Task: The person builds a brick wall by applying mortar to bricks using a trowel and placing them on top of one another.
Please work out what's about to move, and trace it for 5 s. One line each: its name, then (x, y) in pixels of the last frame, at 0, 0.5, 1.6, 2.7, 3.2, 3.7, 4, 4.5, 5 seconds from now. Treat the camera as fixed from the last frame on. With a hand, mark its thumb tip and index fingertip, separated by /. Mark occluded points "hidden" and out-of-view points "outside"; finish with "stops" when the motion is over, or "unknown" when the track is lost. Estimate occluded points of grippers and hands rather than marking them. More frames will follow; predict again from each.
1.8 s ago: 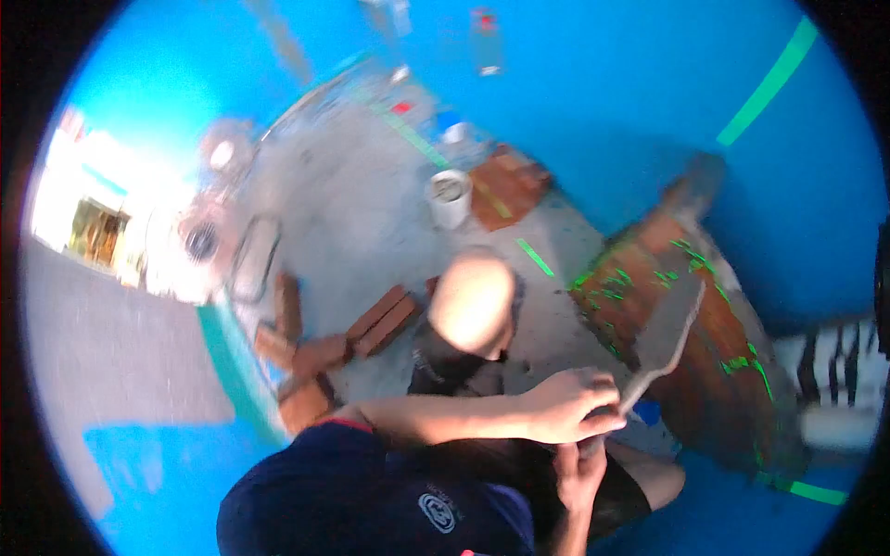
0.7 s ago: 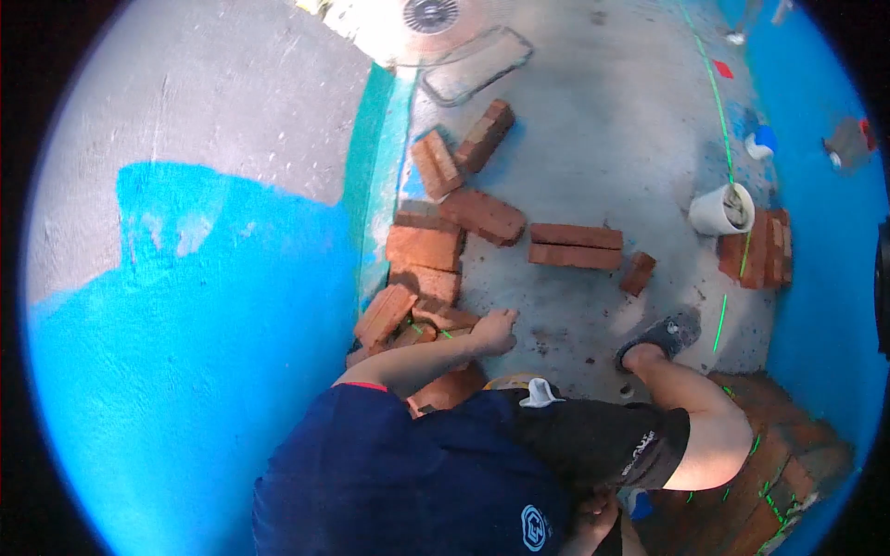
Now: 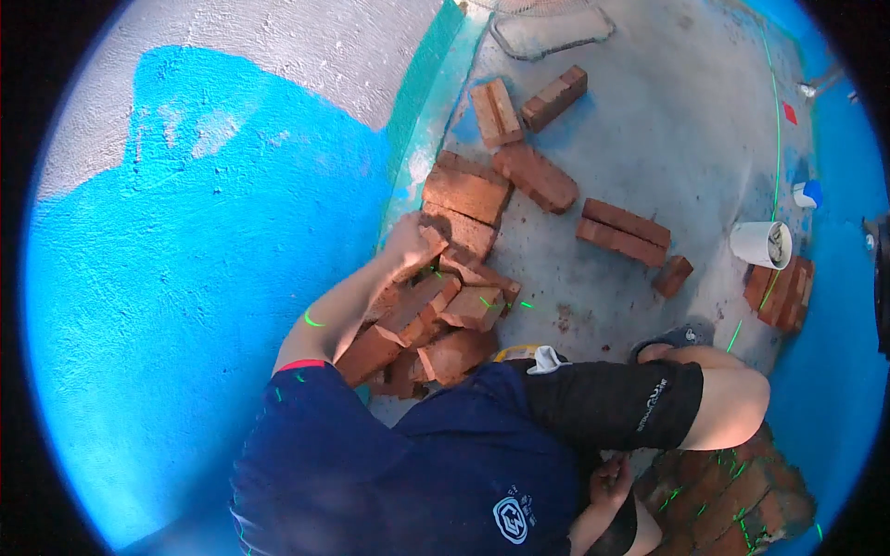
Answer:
metal brick trowel: hidden hidden hidden hidden hidden hidden (689, 512) (730, 476) (704, 367)
grooved red brick with chipped end: hidden hidden hidden hidden (405, 257) (415, 242) (512, 228) (694, 312) (677, 311)
broken half red brick: (474, 307) (474, 307) (478, 298) (524, 270) (483, 312) (483, 312) hidden hidden hidden
left hand: (423, 236)/(420, 214) (420, 285)/(406, 260) (476, 334)/(454, 284) (508, 299)/(500, 251) (418, 275)/(403, 232) (412, 252)/(430, 234) (475, 194)/(531, 204) (695, 325)/(709, 306) (679, 333)/(695, 322)
right hand: (626, 456)/(622, 462) (629, 460)/(625, 463) (632, 460)/(628, 454) (618, 467)/(611, 475) (615, 480)/(610, 481) (624, 520)/(614, 506) (612, 544)/(615, 525) (665, 515)/(656, 509) (660, 421)/(651, 420)

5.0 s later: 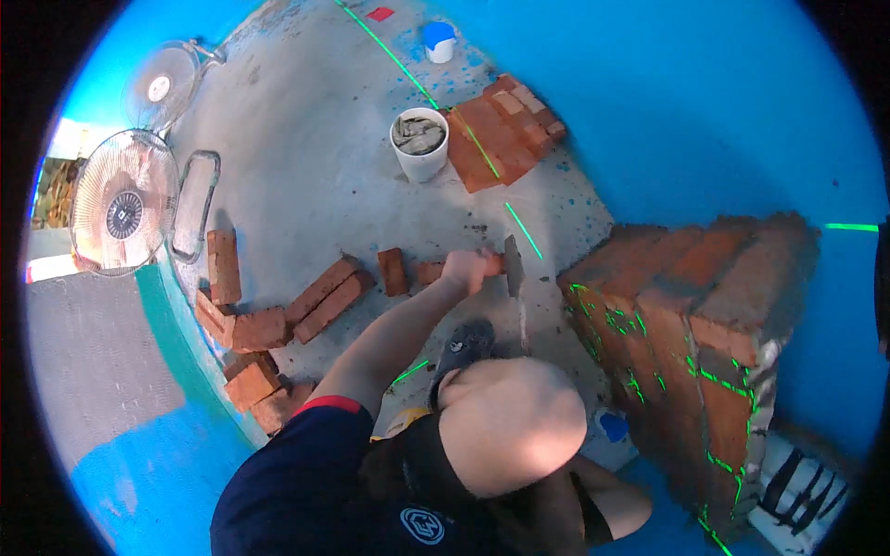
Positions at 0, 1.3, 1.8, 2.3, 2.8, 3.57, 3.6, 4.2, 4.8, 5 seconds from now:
metal brick trowel: (517, 285) (526, 268) (516, 285) (548, 308) (628, 358) (554, 359) (561, 368) (547, 372) (580, 426) (537, 376)
grooved red brick with chipped end: (459, 270) (465, 261) (456, 268) (445, 259) (443, 173) (437, 317) (441, 313) (446, 385) (451, 409) (452, 422)
left hand: (481, 280)/(485, 255) (488, 264)/(492, 249) (471, 272)/(475, 248) (456, 258)/(465, 230) (427, 83)/(482, 84) (495, 318)/(475, 269) (491, 315)/(470, 264) (467, 316)/(509, 355) (437, 360)/(504, 382) (438, 378)/(506, 407)
right hand: (529, 372)/(531, 372) (534, 356)/(538, 364) (526, 372)/(528, 381) (549, 384)/(545, 388) (586, 434)/(579, 442) (536, 462)/(533, 460) (534, 466)/(532, 463) (529, 442)/(520, 444) (551, 520)/(555, 502) (539, 458)/(544, 462)

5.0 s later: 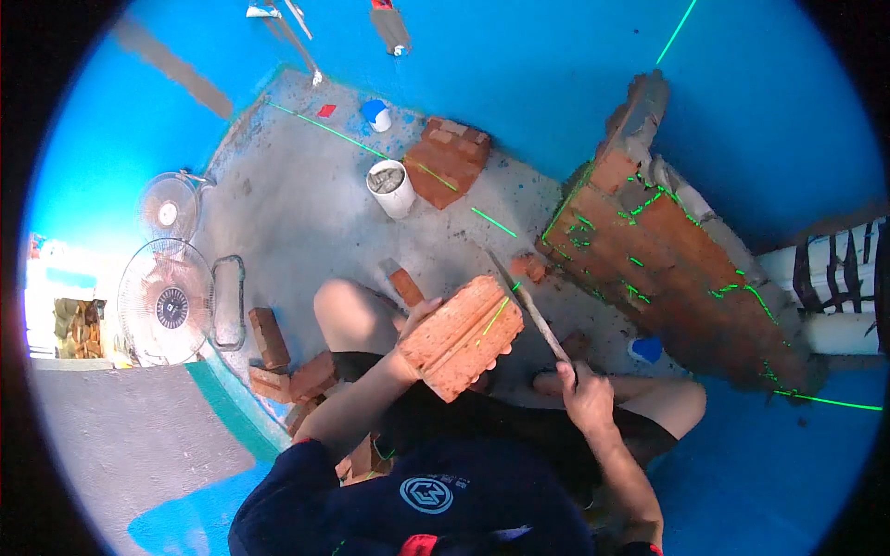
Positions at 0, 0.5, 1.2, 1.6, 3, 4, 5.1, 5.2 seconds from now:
metal brick trowel: (526, 299) (506, 317) (564, 330) (674, 546) (645, 544) (641, 375) (705, 391) (733, 383)
grooved red brick with chipped end: (462, 336) (450, 347) (446, 337) (556, 357) (601, 407) (588, 373) (589, 338) (604, 314)
left hand: (434, 296)/(502, 317) (417, 318)/(477, 308) (408, 308)/(475, 311) (525, 330)/(586, 335) (575, 401)/(610, 381) (542, 382)/(562, 354) (533, 353)/(577, 310) (558, 351)/(575, 302)
right hand: (561, 367)/(572, 375) (564, 392)/(572, 391) (589, 416)/(589, 421) outside outside (685, 489)/(687, 490) (687, 466)/(692, 463) (675, 465)/(688, 450)

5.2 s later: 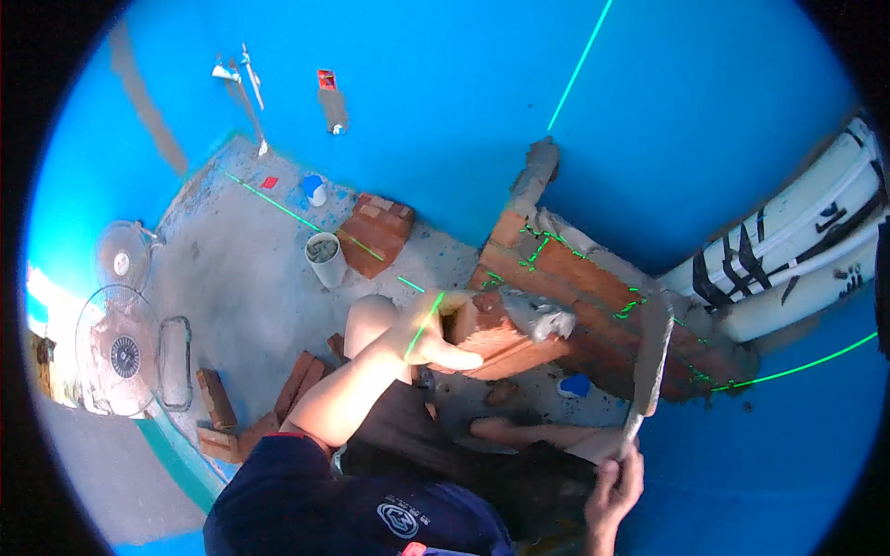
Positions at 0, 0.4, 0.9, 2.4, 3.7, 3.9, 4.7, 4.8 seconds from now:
metal brick trowel: (647, 378) (535, 347) (556, 312) (516, 378) (513, 330) (555, 315) (611, 204) (605, 207)
grooved red brick with chipped end: (506, 335) (506, 299) (508, 319) (527, 139) (542, 143) (559, 144) stops
left hand: (471, 368)/(482, 330) (498, 343)/(495, 309) (511, 347)/(498, 314) (556, 127)/(532, 112) (577, 135)/(540, 115) (575, 155)/(524, 132) (567, 189)/(545, 147) (565, 188)/(544, 146)
right hand: (611, 460)/(621, 445) (541, 455)/(552, 436) (531, 420)/(554, 396) (511, 452)/(520, 436) (570, 403)/(573, 395) (598, 412)/(601, 410) (658, 260)/(646, 262) (652, 258)/(637, 256)

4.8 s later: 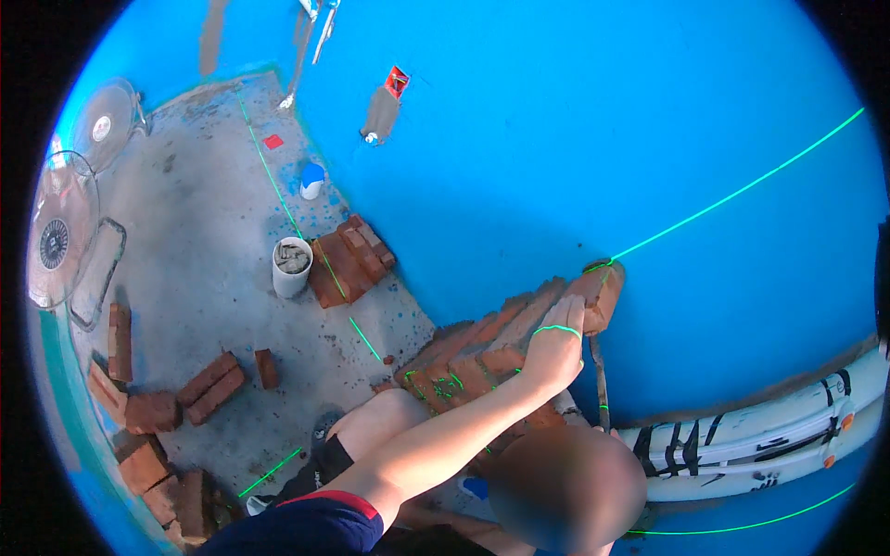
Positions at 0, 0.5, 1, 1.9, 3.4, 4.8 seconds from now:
metal brick trowel: (601, 378) (651, 347) (642, 338) (611, 411) (561, 381) (544, 318)
left hand: (572, 342)/(578, 297) (570, 337)/(575, 300) (564, 348)/(572, 308) (605, 295)/(592, 255) (568, 328)/(566, 290) (604, 398)/(604, 355)
right hand: (618, 436)/(610, 434) (641, 442)/(635, 425) (650, 435)/(653, 409) (618, 494)/(621, 505) (597, 447)/(609, 455) (613, 403)/(569, 407)

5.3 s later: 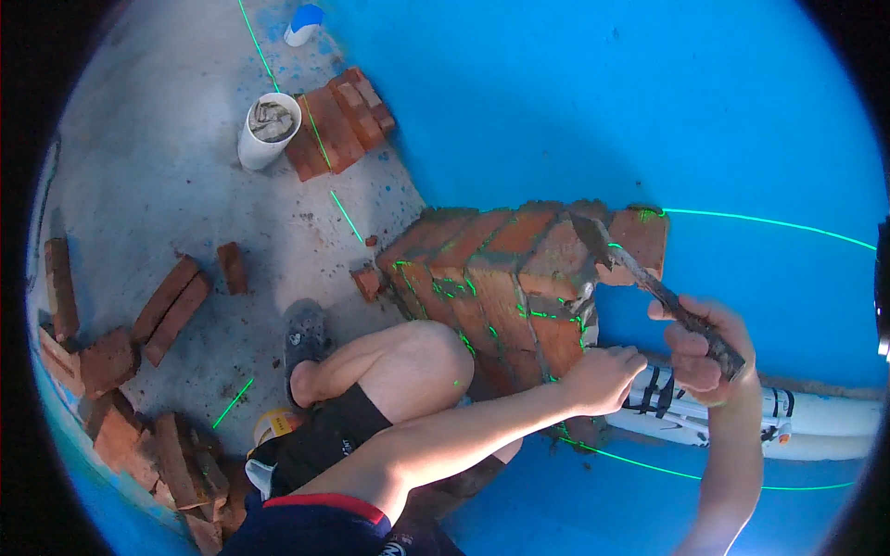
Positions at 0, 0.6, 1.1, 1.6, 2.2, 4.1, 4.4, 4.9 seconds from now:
metal brick trowel: (633, 268) (642, 251) (610, 235) (603, 230) (639, 231) (485, 415) (541, 373) (535, 395)
left hand: (629, 381)/(636, 366) (631, 372)/(637, 361) (585, 416)/(590, 411) (584, 443)/(593, 424) (564, 429)/(574, 408) (81, 351)/(76, 352) (162, 347)/(147, 319) (188, 326)/(177, 305)
right hand: (691, 298)/(655, 306) (696, 266)/(672, 285) (604, 261)/(605, 270) (575, 233)/(578, 238) (606, 227)/(605, 229) (456, 484)/(458, 472) (481, 448)/(490, 444) (477, 473)/(485, 464)

